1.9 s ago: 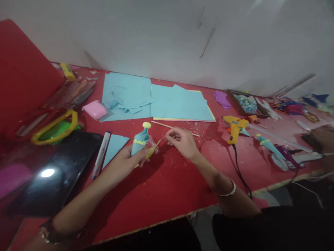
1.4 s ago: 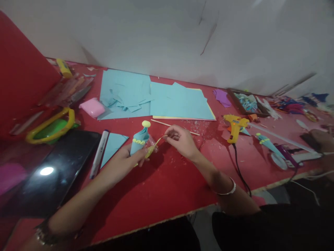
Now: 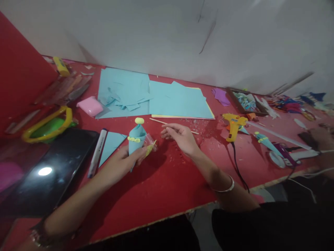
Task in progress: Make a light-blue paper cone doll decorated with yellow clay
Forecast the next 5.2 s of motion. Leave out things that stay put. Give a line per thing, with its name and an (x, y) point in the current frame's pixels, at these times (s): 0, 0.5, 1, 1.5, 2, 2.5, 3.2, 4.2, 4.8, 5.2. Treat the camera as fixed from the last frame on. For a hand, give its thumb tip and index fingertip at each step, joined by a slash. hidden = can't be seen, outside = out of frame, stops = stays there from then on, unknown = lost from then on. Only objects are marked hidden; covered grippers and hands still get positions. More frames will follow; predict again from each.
light-blue paper cone doll with yellow clay trim: (136, 139) (137, 142) (141, 144) (143, 146) (144, 146) (145, 147) (145, 147) (137, 141) (132, 138) (133, 138)
small clear bag of yellow clay: (149, 146) (153, 155) (154, 160) (156, 161) (155, 161) (157, 160) (158, 160) (155, 160) (152, 152) (152, 152)
tiny yellow clay ball: (163, 131) (160, 133) (151, 146) (150, 147) (150, 147) (150, 147) (150, 147) (144, 139) hidden hidden
left hand: (149, 147)/(142, 159) (154, 155)/(146, 162) (159, 160)/(149, 167) (160, 161)/(155, 167) (159, 162)/(152, 169) (161, 161)/(152, 170) (161, 161)/(154, 168) (154, 157)/(147, 166) (152, 151)/(147, 161) (152, 151)/(148, 161)
right hand: (166, 129)/(163, 129) (161, 135)/(156, 132) (153, 146)/(147, 146) (151, 149)/(146, 148) (151, 150)/(147, 148) (152, 146)/(150, 147) (153, 146)/(151, 147) (168, 147)/(164, 150) (161, 151)/(155, 148) (161, 152)/(156, 151)

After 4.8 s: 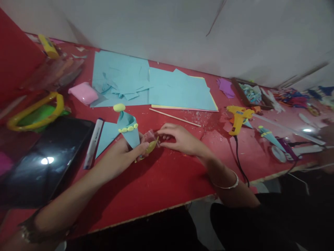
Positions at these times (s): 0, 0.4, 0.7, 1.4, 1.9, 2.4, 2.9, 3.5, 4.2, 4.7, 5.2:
light-blue paper cone doll with yellow clay trim: (129, 128) (130, 128) (130, 129) (132, 129) (131, 129) (131, 129) (132, 129) (132, 129) (136, 127) stops
tiny yellow clay ball: hidden hidden hidden hidden (157, 139) (163, 126) (162, 125) hidden hidden hidden (160, 125)
right hand: (161, 144)/(154, 140) (160, 144)/(155, 143) (158, 143)/(156, 144) (158, 145)/(157, 146) (159, 139)/(158, 141) (164, 126)/(160, 122) (165, 125)/(160, 121) (162, 127)/(161, 123) (159, 130)/(156, 128) (160, 130)/(156, 129) (161, 128)/(155, 124)

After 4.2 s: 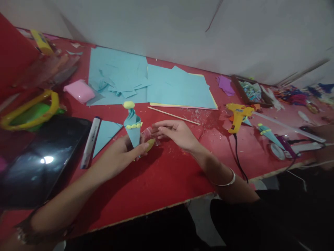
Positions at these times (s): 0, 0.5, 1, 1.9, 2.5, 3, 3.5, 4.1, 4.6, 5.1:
light-blue paper cone doll with yellow clay trim: (133, 125) (132, 129) (132, 127) (151, 141) (145, 134) (141, 133) stops
tiny yellow clay ball: hidden hidden (159, 124) hidden hidden hidden hidden (150, 135) stops
left hand: (150, 144)/(145, 149) (151, 146)/(146, 154) (151, 145)/(147, 153) (161, 155)/(157, 160) (151, 142)/(145, 153) (150, 143)/(151, 146) (150, 143)/(149, 148) (151, 143)/(148, 147) (151, 143)/(148, 147) (151, 143)/(146, 151)
right hand: (157, 129)/(154, 127) (158, 129)/(154, 127) (159, 126)/(153, 122) (154, 131)/(151, 125) (154, 129)/(149, 124) (155, 130)/(155, 129) (154, 131)/(152, 130) (151, 137)/(147, 135) (149, 137)/(147, 135) (147, 141)/(148, 133)

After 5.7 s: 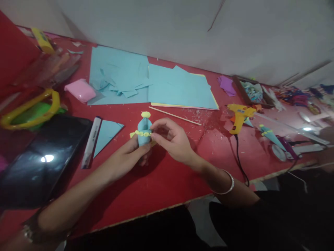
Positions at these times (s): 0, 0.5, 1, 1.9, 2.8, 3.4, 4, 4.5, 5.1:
light-blue paper cone doll with yellow clay trim: (144, 133) (144, 133) (145, 133) (131, 122) (137, 125) (138, 125) (137, 126) (132, 125) (143, 124)
small clear bag of yellow clay: (153, 143) (153, 143) (152, 142) (151, 140) (149, 138) (150, 138) (151, 137) (149, 136) (153, 135)
tiny yellow clay ball: (151, 135) (151, 135) (151, 136) (139, 123) hidden hidden hidden hidden hidden
left hand: (153, 144)/(148, 149) (154, 144)/(151, 147) (153, 145)/(150, 149) (140, 132)/(141, 140) (144, 135)/(145, 140) (144, 135)/(145, 142) (144, 136)/(144, 146) (145, 136)/(139, 140) (146, 139)/(146, 155)
right hand: (151, 135)/(151, 130) (152, 136)/(151, 130) (157, 132)/(155, 127) (163, 135)/(161, 140) (151, 140)/(150, 141) (155, 139)/(153, 142) (167, 122)/(165, 121) (164, 121)/(162, 125) (162, 125)/(160, 126)

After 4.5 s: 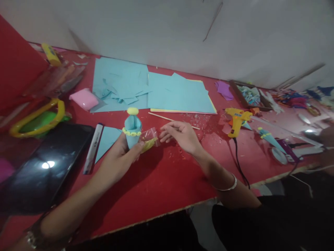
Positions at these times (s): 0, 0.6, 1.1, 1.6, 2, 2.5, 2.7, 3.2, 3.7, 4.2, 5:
light-blue paper cone doll with yellow clay trim: (133, 131) (143, 130) (150, 134) (152, 142) (148, 140) (149, 143) (148, 141) (145, 137) (148, 140) stops
small clear bag of yellow clay: (149, 141) (152, 140) (156, 141) (145, 137) (157, 139) (156, 141) (156, 141) (154, 137) (156, 139) (155, 139) hidden
tiny yellow clay ball: hidden hidden hidden hidden (162, 135) (161, 136) (162, 136) (156, 139) (156, 137) (157, 135) (152, 141)
left hand: (145, 141)/(139, 145) (146, 144)/(146, 160) (152, 149)/(145, 166) (157, 157)/(148, 169) (155, 153)/(151, 164) (157, 157)/(149, 167) (156, 152)/(148, 166) (152, 149)/(146, 163) (159, 155)/(152, 158) (159, 154)/(154, 157) (159, 154)/(150, 160)
right hand: (164, 126)/(162, 131) (162, 130)/(160, 131) (165, 127)/(160, 116) (164, 133)/(155, 124) (161, 137)/(149, 130) (160, 137)/(151, 135) (159, 138)/(152, 132) (157, 138)/(158, 139) (160, 132)/(156, 131) (156, 138)/(153, 134) (151, 145)/(150, 142)

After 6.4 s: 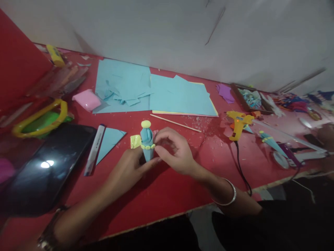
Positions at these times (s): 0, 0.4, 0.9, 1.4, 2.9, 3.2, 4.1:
light-blue paper cone doll with yellow clay trim: (147, 143) (123, 137) (118, 128) (120, 128) (135, 130) (135, 131) (136, 136)
small clear bag of yellow clay: hidden (150, 141) (145, 142) (145, 143) (149, 149) (149, 147) (154, 156)
left hand: (160, 156)/(147, 166) (148, 146)/(139, 161) (142, 136)/(137, 148) (142, 137)/(138, 148) (151, 142)/(142, 157) (150, 142)/(141, 160) (152, 149)/(146, 160)
right hand: (155, 148)/(156, 147) (167, 135)/(163, 137) (159, 140)/(151, 137) (156, 142)/(154, 138) (154, 147)/(152, 152) (169, 125)/(165, 124) (164, 129)/(163, 138)

